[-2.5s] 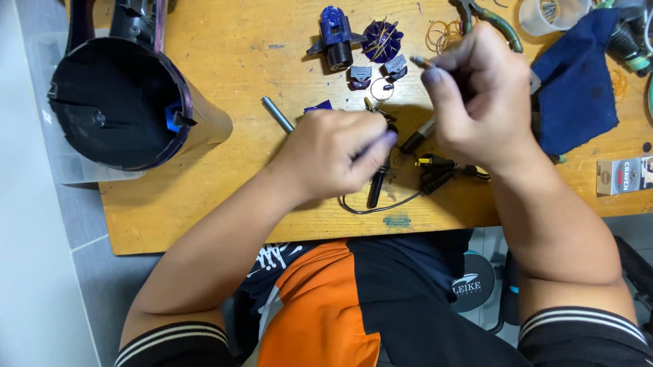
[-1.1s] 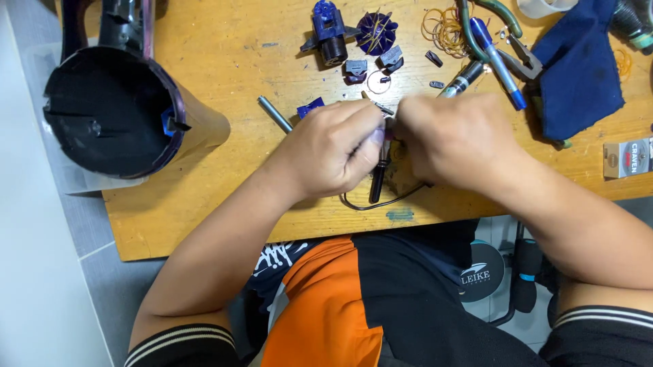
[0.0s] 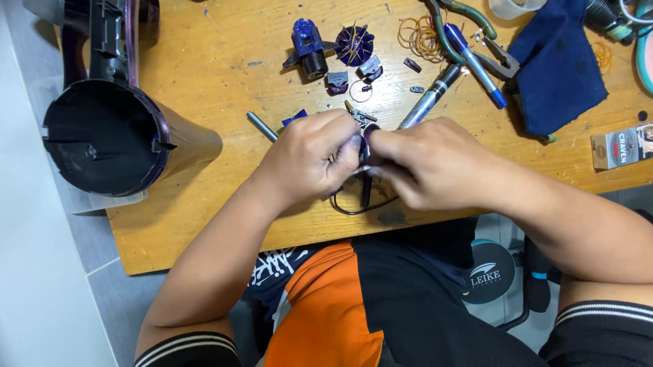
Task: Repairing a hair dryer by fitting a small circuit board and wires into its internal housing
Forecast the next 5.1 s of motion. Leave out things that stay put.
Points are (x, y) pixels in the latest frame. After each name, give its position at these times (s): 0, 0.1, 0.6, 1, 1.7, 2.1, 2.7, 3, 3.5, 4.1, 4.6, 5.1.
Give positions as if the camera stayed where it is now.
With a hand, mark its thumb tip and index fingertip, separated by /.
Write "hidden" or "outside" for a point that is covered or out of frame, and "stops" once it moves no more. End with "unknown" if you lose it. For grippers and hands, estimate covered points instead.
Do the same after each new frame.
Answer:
thin metal tool wound with copper wire: (371, 169) (375, 151) (384, 134) (375, 163) (383, 106) (382, 100) (373, 168) (372, 168) (371, 167) (385, 101) (383, 95) (381, 89)
left hand: (355, 138)/(347, 150) (355, 143)/(345, 147) (357, 145)/(347, 151) (358, 144)/(349, 149) (365, 147)/(355, 156) (361, 144)/(363, 157) (356, 140)/(346, 147) (356, 142)/(348, 148) (356, 140)/(346, 146) (365, 148)/(353, 155) (361, 143)/(356, 148) (350, 130)/(347, 146)
right hand: (385, 167)/(380, 163) (382, 152)/(389, 151) (395, 129)/(403, 130) (383, 167)/(396, 164) (394, 111)/(402, 101) (392, 109)/(398, 97) (383, 171)/(397, 164) (390, 131)/(402, 124) (378, 168)/(385, 162) (391, 103)/(406, 106) (390, 101)/(403, 95) (387, 150)/(384, 151)

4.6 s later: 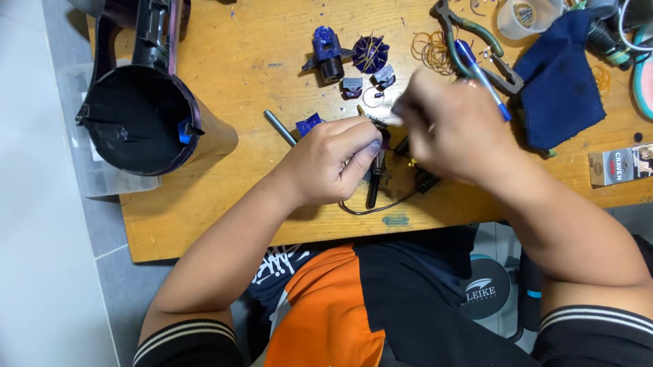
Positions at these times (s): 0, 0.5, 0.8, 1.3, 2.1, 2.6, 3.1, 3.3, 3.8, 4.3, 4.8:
thin metal tool wound with copper wire: (397, 103) (395, 98) (393, 95) hidden hidden hidden (376, 169) (405, 102) (395, 92) (398, 88) hidden
left hand: (374, 147)/(369, 151) (366, 134)/(361, 149) (371, 139)/(370, 151) (367, 135)/(363, 150) (371, 141)/(368, 155) (367, 135)/(365, 150) (363, 131)/(363, 144) (374, 143)/(374, 155) (373, 148)/(368, 155) (371, 141)/(369, 156) (368, 134)/(368, 149)
right hand: (402, 110)/(415, 105) (397, 155)/(394, 156) (404, 100)/(414, 95) (402, 133)/(408, 127) (402, 117)/(408, 111) (395, 138)/(400, 145) (397, 166)/(392, 169) (407, 106)/(414, 106) (415, 88)/(418, 97) (421, 89)/(422, 100) (420, 106)/(419, 119)

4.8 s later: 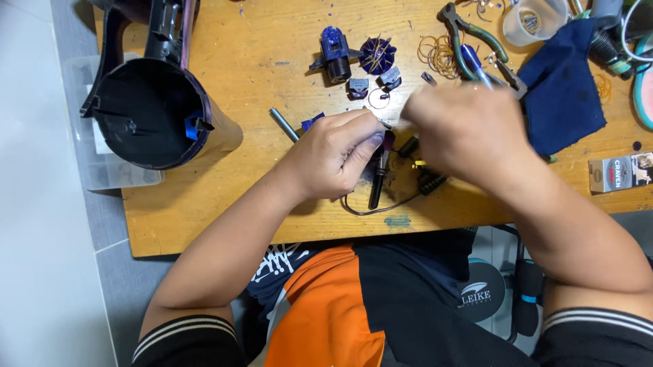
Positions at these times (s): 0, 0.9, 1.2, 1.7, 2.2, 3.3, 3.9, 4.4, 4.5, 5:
thin metal tool wound with copper wire: hidden hidden hidden hidden (376, 186) hidden (417, 112) hidden hidden hidden
right hand: (426, 106)/(425, 119) (403, 148)/(398, 170) (423, 107)/(427, 114) (395, 171)/(407, 162) (392, 182)/(402, 188) (400, 148)/(391, 159) (435, 108)/(433, 119) (403, 181)/(403, 183) (412, 138)/(418, 144) (406, 176)/(396, 177)

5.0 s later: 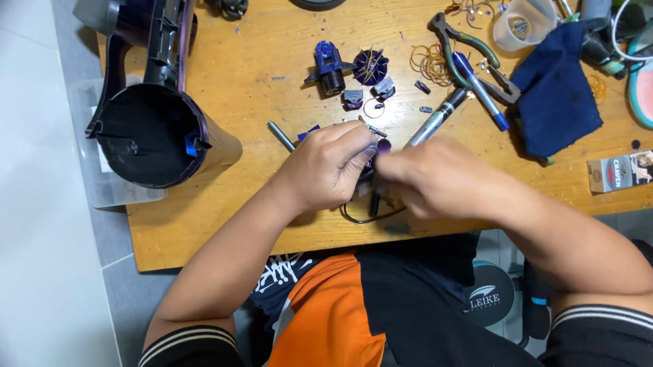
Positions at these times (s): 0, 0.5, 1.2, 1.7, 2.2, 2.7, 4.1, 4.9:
thin metal tool wound with copper wire: hidden hidden (371, 189) (377, 181) (383, 172) (389, 163) (385, 121) (420, 113)
left hand: (370, 145)/(363, 159) (377, 150)/(366, 164) (371, 145)/(364, 159) (363, 148)/(359, 155) (368, 152)/(362, 159) (368, 155)/(366, 159) (353, 160)/(376, 148) (345, 156)/(342, 138)
right hand: (403, 183)/(392, 185) (405, 126)/(407, 122) (394, 186)/(398, 187) (409, 172)/(408, 166) (407, 159)/(396, 152) (395, 163)/(404, 164) (396, 124)/(395, 117) (418, 115)/(429, 102)

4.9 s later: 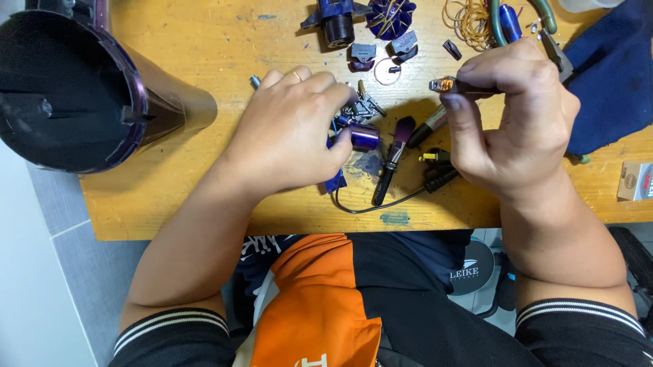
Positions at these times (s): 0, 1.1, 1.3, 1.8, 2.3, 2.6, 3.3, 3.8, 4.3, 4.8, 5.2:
thin metal tool wound with copper wire: (456, 87) (493, 78) (514, 73) (489, 13) (490, 21) (471, 34) (450, 54) (445, 71) (424, 86) (427, 92) (440, 96)
small green motor armature: (341, 122) (338, 107) (349, 103) (368, 154) (361, 169) (362, 167) (361, 160) (357, 152) (358, 151) (360, 139) (365, 122)
purple cylindrical motor casing: (362, 138) (378, 97) (373, 104) stops
pile of small screws: (362, 106) (370, 73) stops
left hand: (349, 128)/(347, 104) (361, 106)/(362, 84) (358, 111)/(363, 95) (379, 164)/(379, 145) (377, 175)/(377, 163) (379, 174)/(372, 158) (377, 167)/(365, 151) (376, 160)/(362, 144) (375, 159)/(361, 143) (379, 146)/(359, 130) (387, 128)/(392, 112)
right hand: (453, 88)/(472, 71) (485, 86)/(503, 62) (503, 84)/(532, 59) (490, 20)/(498, 7) (500, 35)/(489, 24) (474, 50)/(473, 49) (445, 71)/(451, 72) (446, 79)/(416, 59) (431, 89)/(421, 87) (413, 107)/(422, 102) (426, 104)/(434, 93)

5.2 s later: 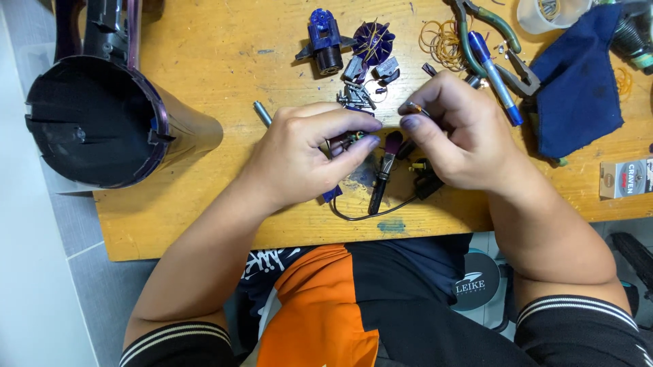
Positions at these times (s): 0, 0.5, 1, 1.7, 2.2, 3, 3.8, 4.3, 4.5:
thin metal tool wound with copper wire: (420, 111) (407, 111) (405, 117) (395, 121) (394, 116) (392, 119) (401, 113) (400, 113) (390, 115)
small green motor armature: (355, 137) (361, 136) (367, 129) (371, 129) (380, 130) (376, 137) (371, 126) stops
left hand: (375, 141)/(378, 127) (377, 148)/(378, 127) (364, 143)/(385, 94) (374, 145)/(377, 106) (370, 140)/(368, 128) (363, 143)/(384, 97) (377, 138)/(373, 120) (374, 134)/(381, 109) (373, 135)/(380, 111)
right hand: (409, 119)/(415, 110) (411, 116)/(388, 105) (402, 126)/(401, 117) (404, 125)/(401, 123) (392, 132)/(401, 126) (395, 128)/(403, 123) (410, 121)/(404, 106) (404, 119)/(407, 115) (401, 120)/(391, 106)

